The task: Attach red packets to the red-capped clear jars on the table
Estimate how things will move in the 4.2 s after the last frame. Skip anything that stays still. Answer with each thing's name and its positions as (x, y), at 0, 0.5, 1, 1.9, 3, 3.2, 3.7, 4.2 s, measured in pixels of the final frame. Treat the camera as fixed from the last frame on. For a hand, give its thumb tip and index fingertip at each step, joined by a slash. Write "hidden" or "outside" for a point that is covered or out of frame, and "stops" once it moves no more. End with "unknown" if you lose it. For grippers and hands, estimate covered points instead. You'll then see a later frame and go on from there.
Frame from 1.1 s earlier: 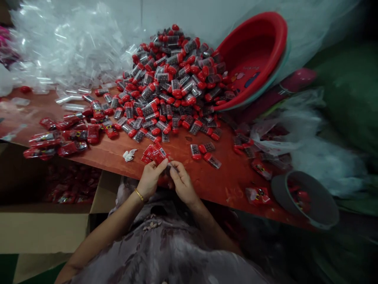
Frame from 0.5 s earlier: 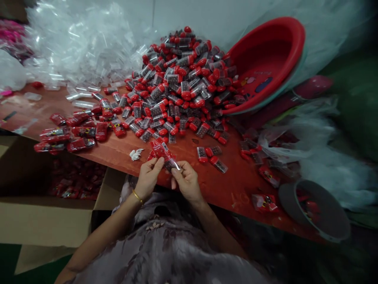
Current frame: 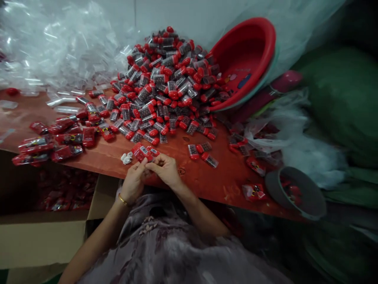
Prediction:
red-capped clear jar with red packet: (125, 159) (91, 155) stops
red-capped clear jar: (193, 151) (189, 157) (189, 158) (192, 156) (196, 160) (196, 161) (189, 162) (186, 175)
flat red packet: hidden (154, 156) (156, 156) (166, 154) (161, 156) (162, 157) stops
left hand: (147, 158)/(149, 164) (144, 152)/(141, 149) (154, 154)/(155, 151) (165, 154)/(161, 155) (157, 153)/(152, 159) (159, 154)/(155, 159) (159, 156)/(155, 161) (162, 158)/(158, 164)
right hand: (149, 161)/(157, 166) (186, 162)/(191, 152) (181, 161)/(182, 155) (173, 149)/(172, 160) (193, 158)/(184, 150) (202, 160)/(192, 152) (191, 167)/(189, 159) (190, 182)/(187, 171)

